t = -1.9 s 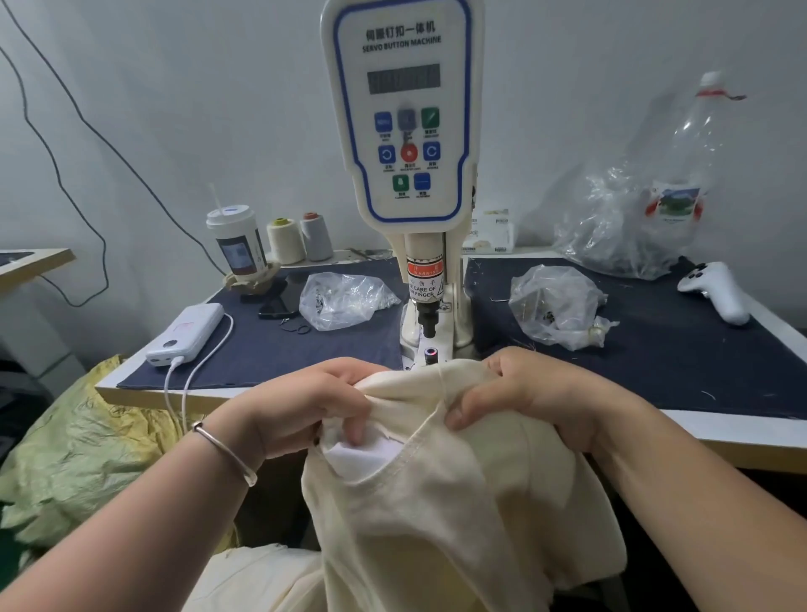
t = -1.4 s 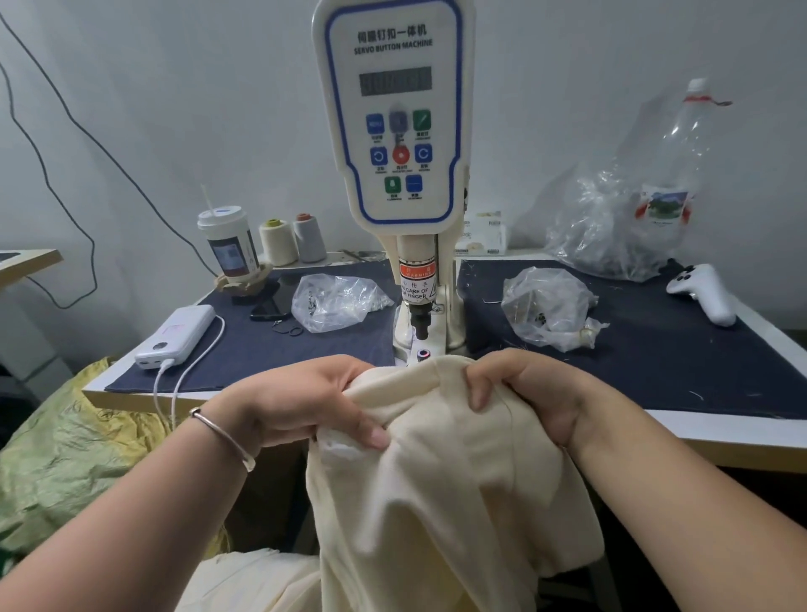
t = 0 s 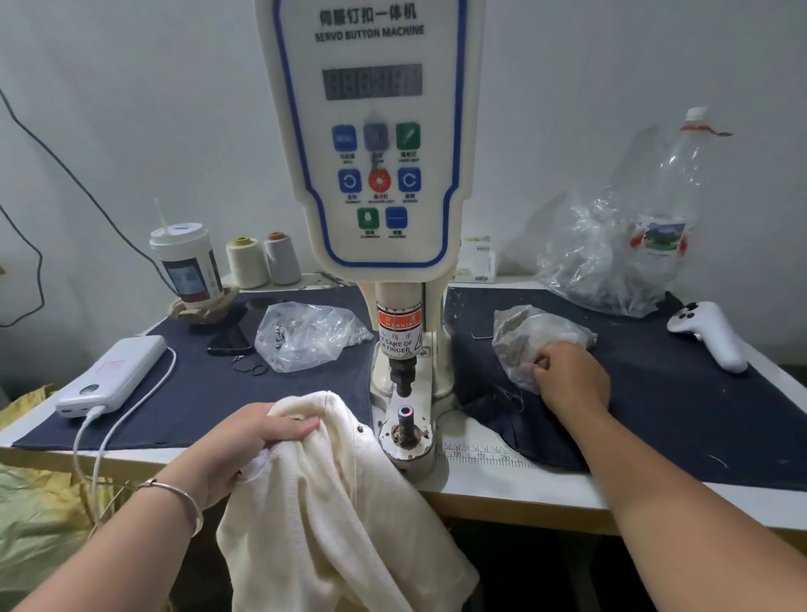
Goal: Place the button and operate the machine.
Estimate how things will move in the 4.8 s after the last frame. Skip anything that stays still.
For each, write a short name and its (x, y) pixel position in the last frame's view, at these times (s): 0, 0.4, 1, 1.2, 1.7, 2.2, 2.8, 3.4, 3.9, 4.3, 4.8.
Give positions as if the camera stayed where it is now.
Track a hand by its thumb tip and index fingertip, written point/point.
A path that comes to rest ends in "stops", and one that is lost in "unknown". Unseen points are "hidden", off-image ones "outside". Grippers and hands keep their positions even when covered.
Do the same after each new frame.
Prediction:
cream trousers: (334, 524) (333, 506) (336, 515) (337, 517) (337, 525) (334, 536) (336, 533) (337, 531) (336, 524) (337, 527) (337, 534)
small metal button cap: hidden hidden hidden hidden hidden hidden hidden hidden hidden (534, 394) (410, 397)
right hand: (537, 363)/(536, 373) (524, 358)/(533, 369) (545, 355)/(546, 370) (549, 353)/(560, 375) (530, 398)/(550, 422) (523, 389)/(538, 419) (506, 393)/(502, 406) (540, 424)/(536, 409) (535, 395)/(524, 390) (537, 395)/(535, 397) (416, 401)/(413, 391)

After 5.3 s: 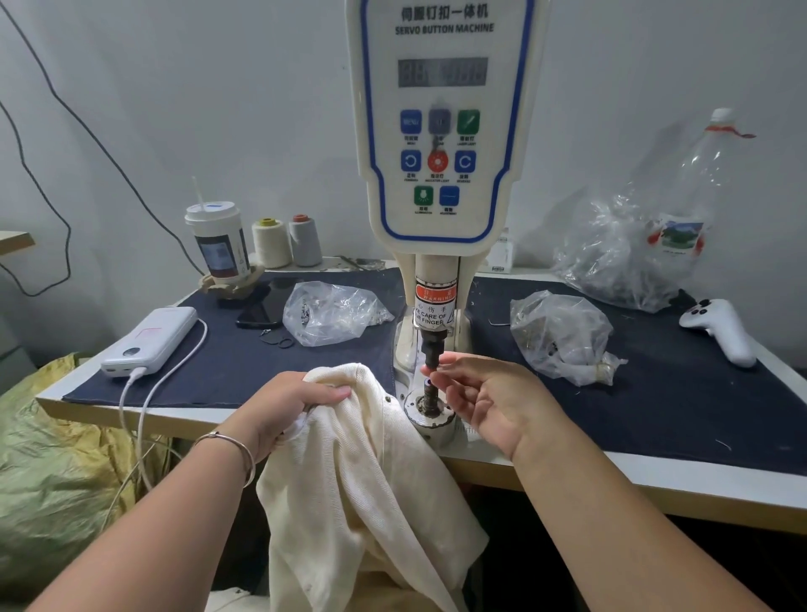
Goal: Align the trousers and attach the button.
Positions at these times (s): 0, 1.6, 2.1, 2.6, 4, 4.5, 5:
cream trousers: (363, 492) (333, 466) (332, 469) (331, 472) (363, 489) stops
small metal button tack: hidden hidden hidden hidden hidden (548, 408) (454, 371)
left hand: (348, 394)/(353, 396) (352, 406)/(326, 409) unknown
right hand: (435, 372)/(434, 365) (313, 311)/(311, 310) (300, 320)/(300, 320) (315, 305)/(313, 310) (552, 406)/(553, 413) (545, 410)/(546, 407) (455, 379)/(455, 381)

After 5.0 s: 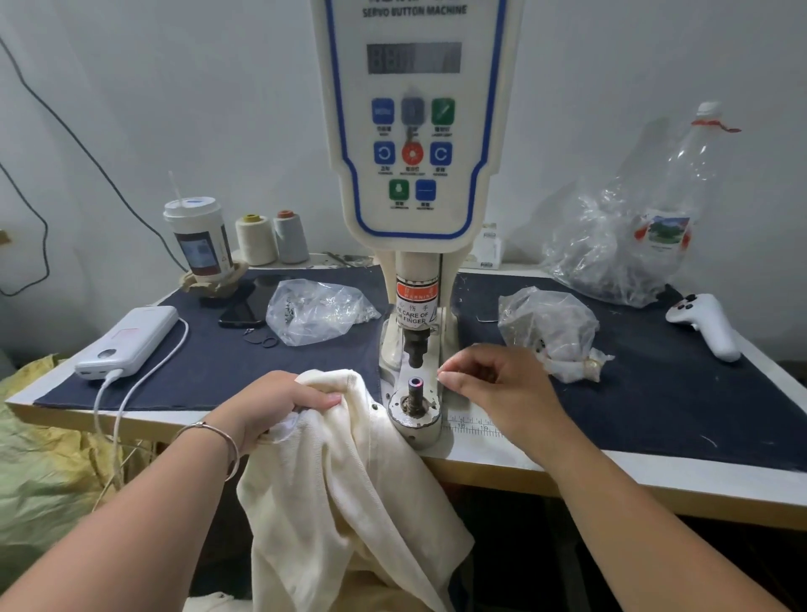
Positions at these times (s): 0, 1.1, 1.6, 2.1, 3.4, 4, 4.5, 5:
cream trousers: (347, 492) (347, 511) outside (453, 602) (441, 534) (432, 542) (459, 549) (450, 553)
small metal button tack: (439, 370) (416, 383) stops
left hand: (340, 406)/(337, 411) (334, 409)/(334, 406) (371, 534)/(404, 507) (379, 601)/(411, 561) (354, 484)/(322, 483) (349, 453)/(394, 473) (360, 447)/(389, 472) (418, 543)/(406, 507)
right hand: (440, 378)/(440, 381) (443, 391)/(440, 396) (433, 576)/(378, 444) (561, 534)/(492, 491) (500, 417)/(462, 391) (494, 408)/(476, 419) (500, 473)/(488, 460) (487, 432)/(472, 437)

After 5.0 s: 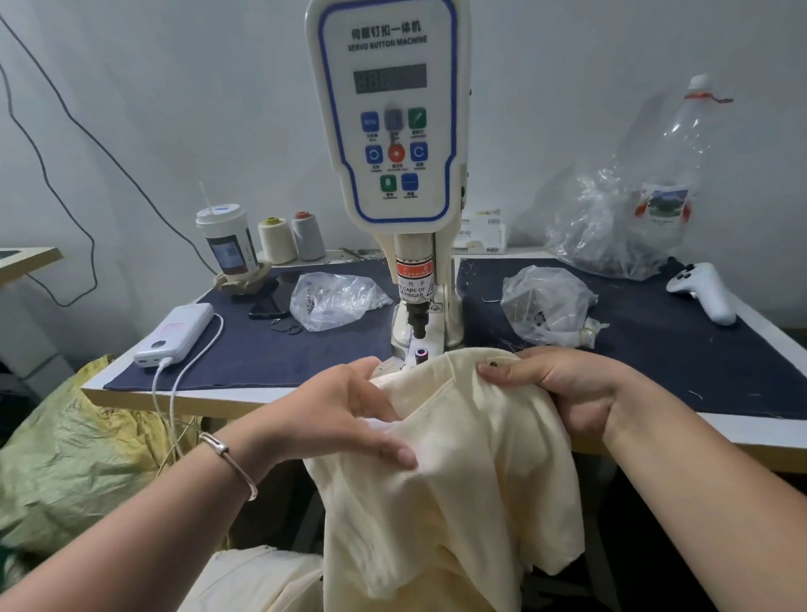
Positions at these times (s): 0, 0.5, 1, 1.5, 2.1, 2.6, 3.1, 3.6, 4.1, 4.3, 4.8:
cream trousers: (448, 480) (434, 472) (424, 435) (423, 438) (425, 436) (423, 448) (423, 446) (423, 443) (424, 443) (427, 460) (440, 487)
left hand: (418, 466)/(410, 444) (367, 398)/(356, 416) (383, 359)/(361, 378) (384, 361)/(365, 373) (381, 363)/(356, 377) (382, 369)/(369, 384) (377, 372)/(367, 384) (377, 373)/(371, 384) (375, 364)/(362, 376) (371, 389)/(362, 398) (339, 386)/(376, 363)
right hand: (478, 384)/(467, 392) (472, 374)/(461, 380) (449, 332)/(437, 342) (450, 334)/(480, 362) (465, 326)/(498, 360) (463, 335)/(492, 360) (463, 333)/(491, 367) (465, 334)/(493, 366) (467, 320)/(489, 360) (457, 345)/(456, 369) (531, 344)/(499, 344)

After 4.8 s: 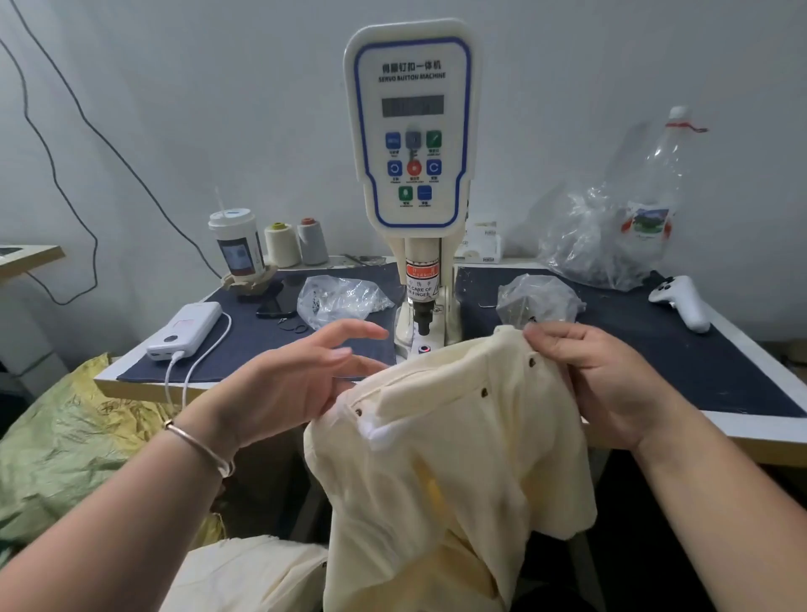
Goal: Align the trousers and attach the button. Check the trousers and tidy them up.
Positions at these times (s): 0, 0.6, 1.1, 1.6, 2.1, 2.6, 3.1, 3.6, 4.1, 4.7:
cream trousers: (444, 461) (751, 581) outside outside outside hidden hidden outside outside outside
left hand: (360, 367)/(389, 351) outside/(656, 442) outside outside outside unknown
right hand: (526, 335)/(497, 337) outside outside outside outside unknown

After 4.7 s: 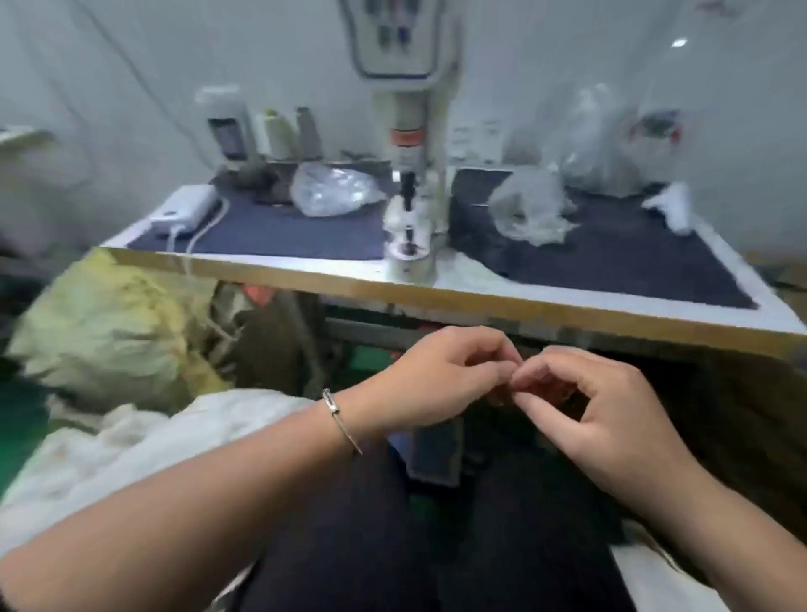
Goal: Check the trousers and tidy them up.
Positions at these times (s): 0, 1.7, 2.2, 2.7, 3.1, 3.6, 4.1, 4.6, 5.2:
cream trousers: (158, 448) hidden hidden (670, 449) (584, 444) (507, 415) (471, 378) (464, 396) (430, 343)

